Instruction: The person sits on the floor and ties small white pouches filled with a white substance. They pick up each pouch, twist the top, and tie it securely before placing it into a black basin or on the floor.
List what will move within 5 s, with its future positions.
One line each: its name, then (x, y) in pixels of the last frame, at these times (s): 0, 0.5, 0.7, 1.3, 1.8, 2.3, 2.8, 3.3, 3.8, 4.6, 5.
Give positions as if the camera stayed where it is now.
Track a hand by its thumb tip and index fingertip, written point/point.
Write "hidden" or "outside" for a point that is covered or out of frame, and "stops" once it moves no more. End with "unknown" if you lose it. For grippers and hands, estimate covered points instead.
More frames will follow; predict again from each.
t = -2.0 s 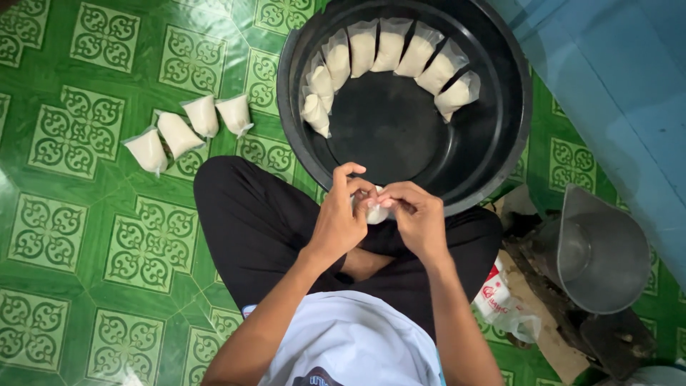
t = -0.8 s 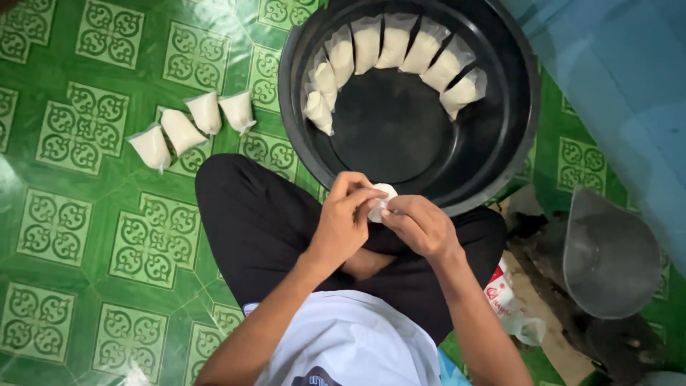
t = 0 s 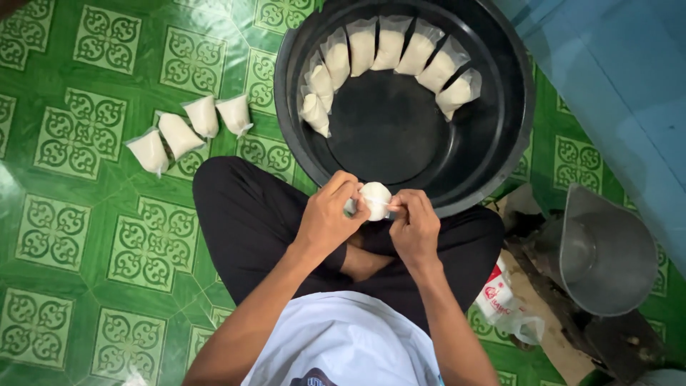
small white filled plastic pouch: (373, 200) (373, 202) (373, 203) (366, 204) (387, 205) (494, 121) (387, 115) (348, 87) (321, 70) (265, 86) (170, 106)
left hand: (359, 198)/(351, 204) (370, 198)/(367, 198) (371, 203)/(364, 207) (382, 232)/(354, 169) (401, 233)/(391, 191) (377, 245)/(356, 197) (178, 195)/(165, 191) (259, 204)/(231, 199) (277, 196)/(247, 187) (264, 204)/(234, 197) (219, 217)/(190, 217)
right hand: (393, 197)/(395, 206) (384, 204)/(386, 203) (379, 205)/(388, 208) (381, 197)/(387, 202) (428, 199)/(367, 192) (482, 166)/(462, 86) (421, 100)/(343, 87) (338, 86)/(336, 63) (303, 75)/(339, 65) (258, 106)/(279, 90) (240, 100)/(250, 87)

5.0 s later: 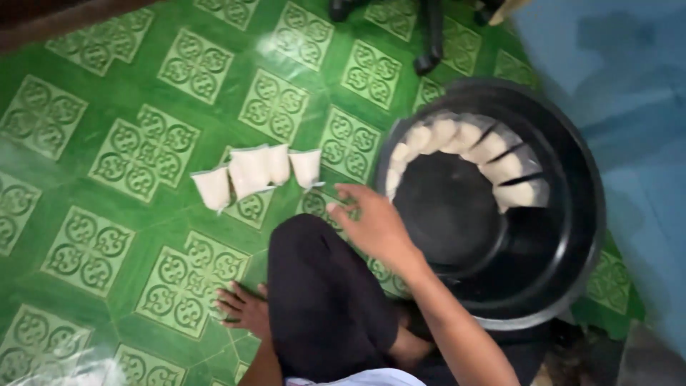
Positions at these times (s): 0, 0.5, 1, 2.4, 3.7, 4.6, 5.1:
small white filled plastic pouch: (393, 182) (393, 182) (367, 157) hidden hidden hidden hidden
left hand: (259, 285)/(230, 284) (239, 288)/(211, 289) (238, 295)/(214, 292) (481, 325)/(488, 309) (501, 334)/(492, 331) (472, 356)/(485, 283) (532, 382)/(519, 339)
right hand: (331, 207)/(336, 187) (384, 187)/(382, 183) (367, 179)/(372, 198) (528, 323)/(549, 349) (558, 360)/(560, 371) (570, 353)/(559, 380) (579, 356)/(574, 379)

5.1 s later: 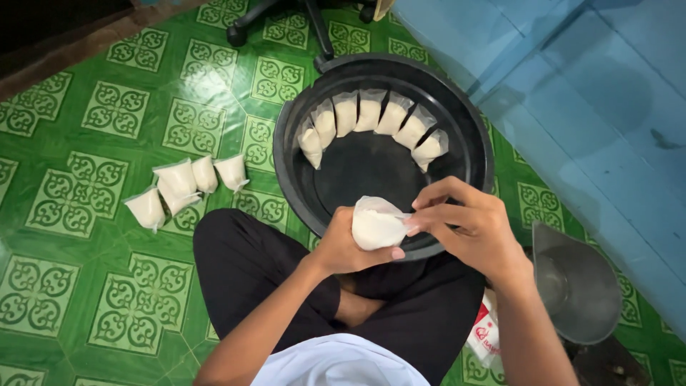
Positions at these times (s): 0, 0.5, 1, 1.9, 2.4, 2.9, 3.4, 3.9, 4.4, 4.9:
small white filled plastic pouch: (377, 225) (384, 240) (379, 235) (378, 241) (380, 235) (380, 246) (374, 248) (368, 264) (374, 318) (389, 332)
left hand: (403, 255)/(393, 227) (401, 266)/(401, 221) (400, 263)/(399, 215) (398, 263)/(403, 234) (403, 254)/(399, 234) (396, 264)/(390, 255) (393, 268)/(391, 250) (395, 290)/(381, 279) (394, 348)/(389, 334) (405, 359)/(383, 348)
right hand: (416, 213)/(411, 226) (377, 267)/(370, 203) (382, 224)/(379, 205) (420, 233)/(410, 245) (412, 230)/(405, 198) (375, 254)/(401, 222) (385, 274)/(417, 247) (377, 267)/(404, 269) (400, 329)/(425, 327) (435, 340)/(466, 341)

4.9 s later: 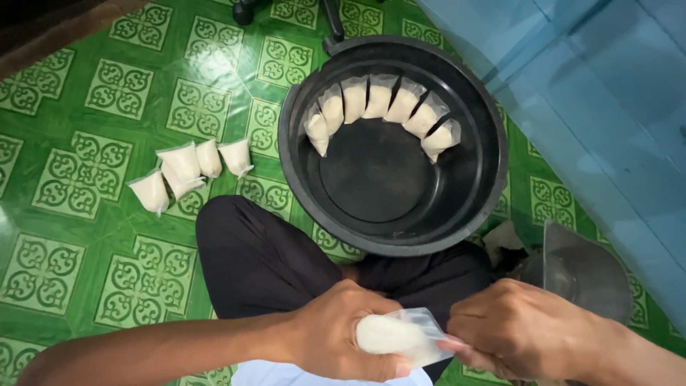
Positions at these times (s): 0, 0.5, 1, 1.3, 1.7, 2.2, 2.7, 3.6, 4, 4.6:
small white filled plastic pouch: (393, 335) (392, 305) (385, 228) (381, 217) (392, 229) (377, 231) (373, 229) (386, 237) (384, 260) (390, 307)
left hand: (409, 364)/(386, 350) (408, 331)/(396, 313) (396, 250)/(386, 206) (401, 238)/(374, 198) (409, 269)/(379, 190) (399, 269)/(390, 224) (399, 259)/(383, 214) (408, 246)/(398, 236) (412, 266)/(381, 266) (412, 323)/(375, 318)
right hand: (441, 346)/(473, 347) (434, 305)/(471, 307) (468, 258)/(446, 206) (419, 234)/(392, 199) (403, 220)/(386, 195) (406, 203)/(400, 185) (398, 217)/(400, 218) (406, 240)/(420, 196) (370, 241)/(411, 250) (402, 304)/(448, 294)

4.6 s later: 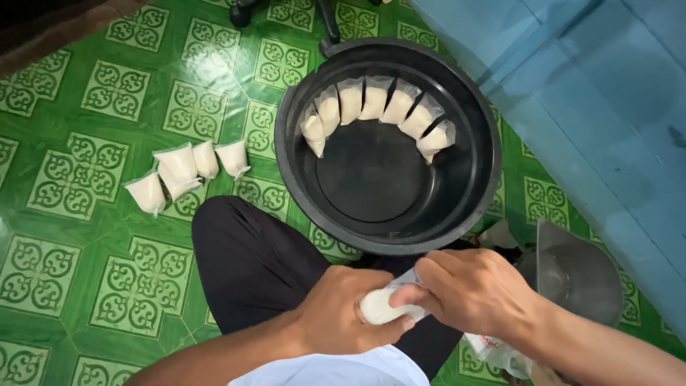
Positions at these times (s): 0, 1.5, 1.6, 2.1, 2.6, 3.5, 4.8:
small white filled plastic pouch: (387, 303) (386, 232) (382, 236) (379, 235) (382, 239) (378, 245) (376, 254)
left hand: (409, 319)/(373, 314) (374, 225)/(375, 223) (373, 220)/(374, 220) (376, 250)/(379, 195) (363, 251)/(355, 223) (360, 241)/(352, 236) (372, 256)/(358, 243)
right hand: (399, 301)/(444, 291) (397, 218)/(399, 227) (398, 217)/(399, 224) (383, 224)/(386, 227) (386, 229)/(386, 229) (390, 243)/(393, 237) (385, 254)/(400, 259)

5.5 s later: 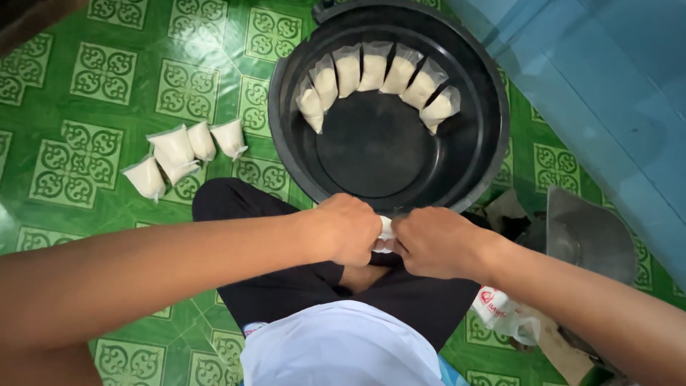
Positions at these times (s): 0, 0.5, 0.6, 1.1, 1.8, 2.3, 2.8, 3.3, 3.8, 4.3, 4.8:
small white filled plastic pouch: (384, 234) (390, 246) (392, 247) (387, 231) (390, 225) (388, 242) (391, 253) (393, 236) (377, 219) (386, 236) (387, 239)
left hand: (366, 240)/(355, 244) (360, 249)/(351, 255) (361, 253)/(352, 257) (388, 271)/(361, 256) (372, 242)/(383, 192) (400, 252)/(377, 234) (394, 270)/(368, 251) (385, 239)/(377, 217) (361, 218)/(350, 226) (373, 229)/(357, 236) (385, 227)/(362, 250)
right hand: (399, 242)/(420, 253) (407, 244)/(427, 259) (413, 243)/(428, 257) (429, 229)/(422, 246) (407, 225)/(420, 231) (413, 244)/(421, 250) (405, 259)/(419, 281) (405, 239)/(423, 243) (409, 216)/(415, 226) (409, 232)/(424, 246) (401, 228)/(422, 246)

